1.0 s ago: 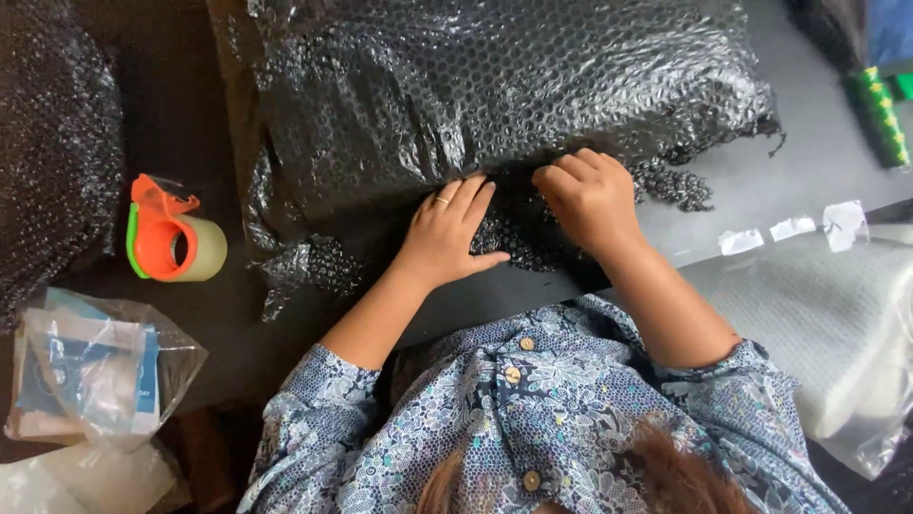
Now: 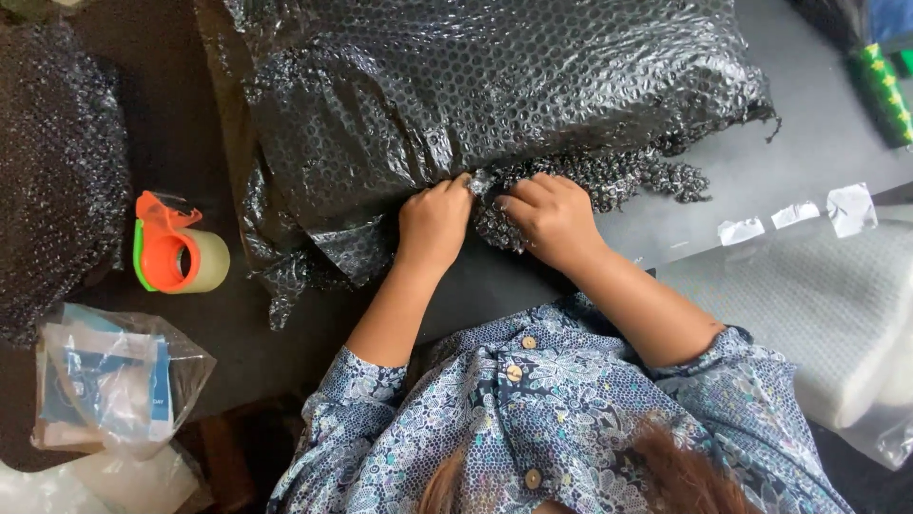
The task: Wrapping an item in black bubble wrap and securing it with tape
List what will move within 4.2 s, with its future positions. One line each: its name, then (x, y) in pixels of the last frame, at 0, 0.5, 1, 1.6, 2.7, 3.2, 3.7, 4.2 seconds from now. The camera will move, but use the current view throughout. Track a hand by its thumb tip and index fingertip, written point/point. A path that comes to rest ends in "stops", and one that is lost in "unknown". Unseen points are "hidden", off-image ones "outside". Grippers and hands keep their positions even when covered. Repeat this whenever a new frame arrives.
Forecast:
package wrapped in black bubble wrap: (485, 103) (485, 102) (477, 104) (430, 77) outside outside outside outside
left hand: (464, 192)/(466, 180) (487, 194)/(471, 184) (456, 187)/(463, 182) (379, 163)/(394, 177) unknown
right hand: (507, 206)/(507, 204) (532, 191)/(518, 183) (528, 180)/(527, 174) (538, 98)/(537, 101) outside outside outside outside

